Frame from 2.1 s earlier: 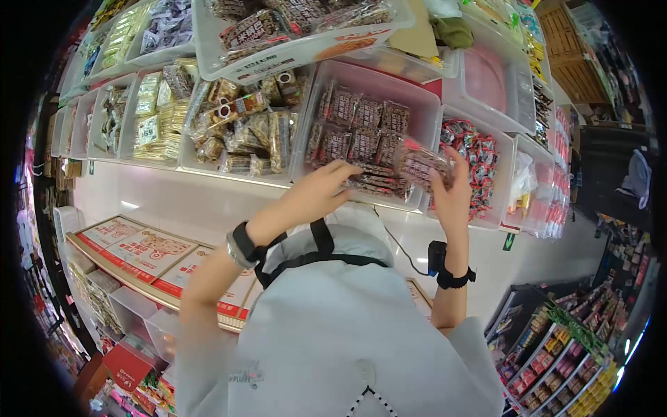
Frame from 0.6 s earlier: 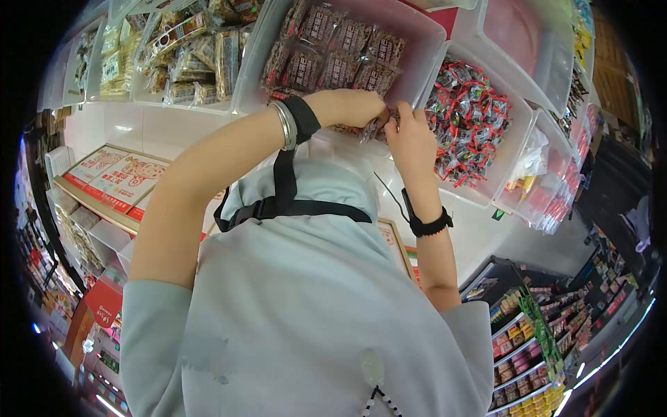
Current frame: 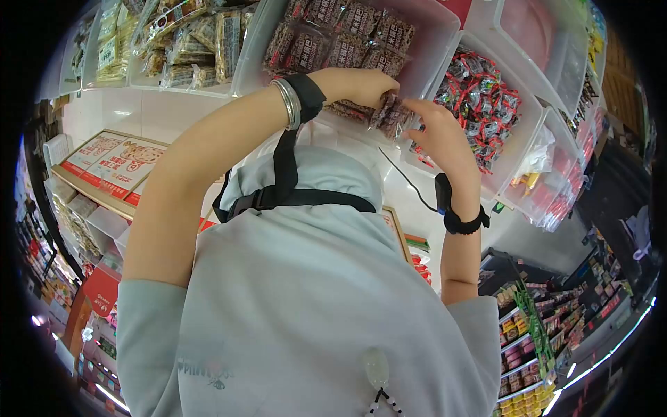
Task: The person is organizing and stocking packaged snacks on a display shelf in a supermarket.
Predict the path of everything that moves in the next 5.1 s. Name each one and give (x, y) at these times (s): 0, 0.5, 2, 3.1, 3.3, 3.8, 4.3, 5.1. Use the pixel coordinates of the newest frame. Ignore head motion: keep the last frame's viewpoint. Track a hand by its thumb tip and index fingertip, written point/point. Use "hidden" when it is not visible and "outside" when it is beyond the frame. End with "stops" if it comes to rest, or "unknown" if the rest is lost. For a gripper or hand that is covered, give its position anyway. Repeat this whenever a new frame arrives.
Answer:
brown rice cracker packet: (393, 115) (386, 113) (380, 113) stops
left hand: (378, 106)/(393, 95) (367, 110)/(385, 93) (287, 96)/(326, 73) (337, 88)/(367, 87) (336, 89)/(365, 88) (329, 113)/(366, 92) (329, 109)/(363, 88) (286, 85)/(305, 75)
right hand: (406, 133)/(409, 102) (397, 122)/(402, 108) (384, 109)/(385, 99) (378, 112)/(378, 97) (379, 108)/(379, 94) stops

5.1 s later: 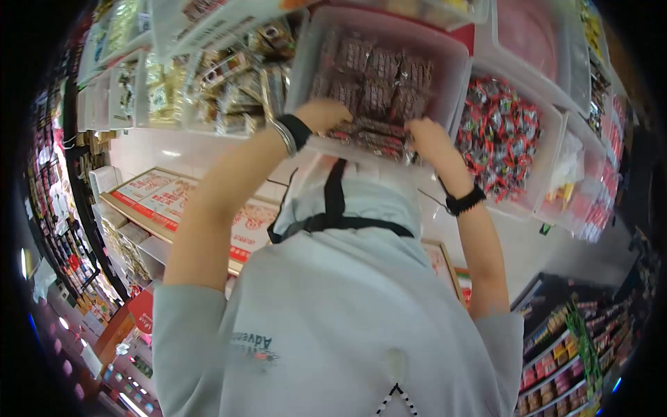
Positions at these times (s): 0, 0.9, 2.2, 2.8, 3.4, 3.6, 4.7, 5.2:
bunch of brown rice cracker packets: hidden hidden hidden (222, 92) (271, 183) (260, 171) (191, 173) (187, 184)
brown rice cracker packet: hidden hidden hidden hidden (301, 148) (317, 134) (438, 79) (428, 76)
right hand: (412, 144)/(410, 129) (436, 149)/(441, 133) (447, 151)/(452, 136) (425, 149)/(424, 128) (295, 169)/(299, 132) (311, 166)/(318, 134) (441, 69)/(444, 47) (440, 64)/(444, 44)

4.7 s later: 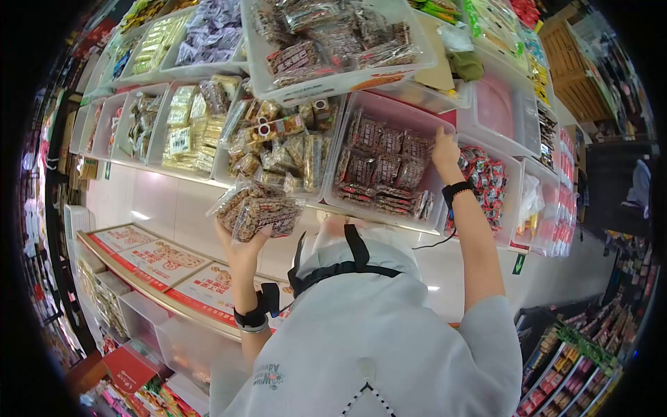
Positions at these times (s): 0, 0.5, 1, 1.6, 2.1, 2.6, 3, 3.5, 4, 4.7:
bunch of brown rice cracker packets: (257, 211) (245, 223) (259, 206) (276, 195) (279, 195) (279, 197) (302, 190) (292, 192) (261, 201) (268, 194)
brown rice cracker packet: hidden hidden hidden hidden hidden (295, 204) (315, 200) (327, 194) (445, 148) (424, 175)
left hand: (270, 225)/(231, 199) (256, 237)/(220, 218) (271, 220)/(234, 199) (289, 206)/(250, 186) (294, 208)/(256, 188) (289, 209)/(254, 186) (314, 212)/(281, 175) (302, 210)/(271, 175) (263, 203)/(242, 192) (270, 197)/(252, 188)
right hand: (435, 143)/(437, 127) (434, 140)/(437, 125) (436, 147)/(437, 131) (436, 144)/(436, 136) (407, 154)/(401, 134) (368, 150)/(365, 136) (318, 203)/(331, 170) (330, 191)/(340, 170) (451, 152)/(469, 127) (429, 176)/(433, 164)

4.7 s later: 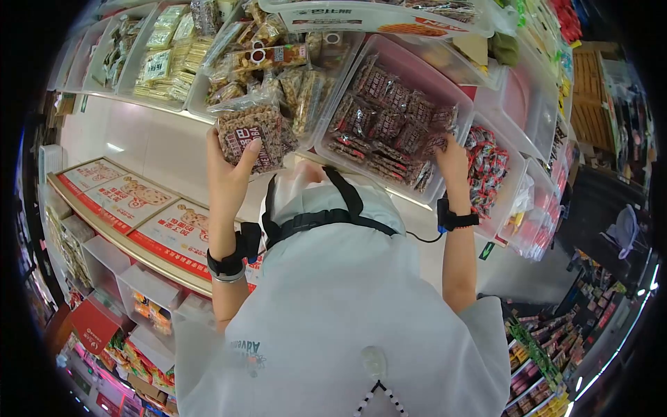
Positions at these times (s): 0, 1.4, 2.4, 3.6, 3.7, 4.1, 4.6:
bunch of brown rice cracker packets: (253, 133) (236, 139) (243, 141) (242, 134) (240, 134) (240, 135) hidden
left hand: (256, 138)/(234, 123) (238, 142)/(217, 130) (245, 143)/(223, 130) (245, 139)/(220, 122) stops
right hand: (438, 148)/(445, 136) (423, 122)/(419, 119) (445, 145)/(458, 136) (449, 122)/(450, 109) (449, 120)/(449, 108) (410, 121)/(416, 114) (405, 131)/(406, 95)

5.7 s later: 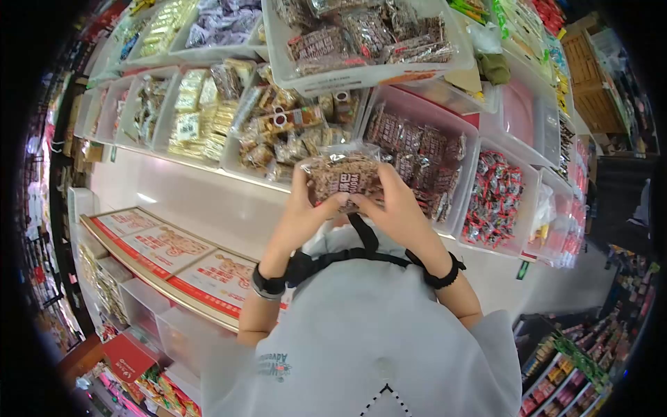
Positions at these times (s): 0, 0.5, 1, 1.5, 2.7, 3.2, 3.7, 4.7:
bunch of brown rice cracker packets: (344, 179) (349, 185) (311, 178) (281, 188) (501, 191) (535, 200) (534, 198) (512, 194)
brown rice cracker packet: hidden (358, 176) (377, 157) (390, 131) (398, 131) stops
left hand: (343, 195)/(325, 160) (330, 189)/(323, 160) (303, 183)/(297, 169) (275, 191)/(270, 176) (346, 6)/outside outside (360, 14)/outside (376, 25)/outside
right hand: (356, 199)/(369, 170) (353, 196)/(385, 144) (368, 181)/(401, 139) (388, 137)/(402, 120) (467, 191)/(479, 172) (490, 190)/(502, 177) (490, 191)/(502, 178) (483, 191)/(495, 177)

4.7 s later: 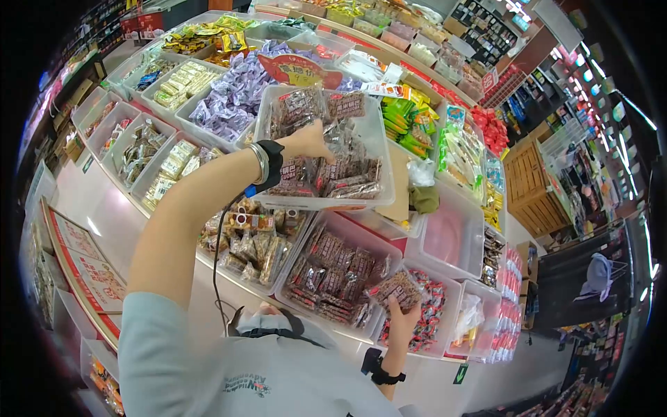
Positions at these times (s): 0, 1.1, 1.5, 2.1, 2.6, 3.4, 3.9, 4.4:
bunch of brown rice cracker packets: (397, 291) (358, 258) (350, 254) (351, 257) (357, 261) stops
bunch of brown rice cracker packets: (333, 141) (208, 275) (191, 280) (201, 277) (203, 273) (196, 275) (192, 276) (198, 276)
left hand: (330, 163)/(314, 132) (200, 287)/(169, 268) (186, 293)/(156, 280) (196, 287)/(166, 272) (200, 285)/(165, 267) (191, 290)/(159, 274) (189, 289)/(155, 274) (195, 289)/(163, 271)
right hand: (390, 296)/(402, 286) (356, 261)/(361, 255) (349, 255)/(357, 251) (344, 258)/(362, 252) (335, 255)/(344, 245) (320, 242)/(332, 229) (330, 247)/(339, 235) (317, 241)/(331, 229)

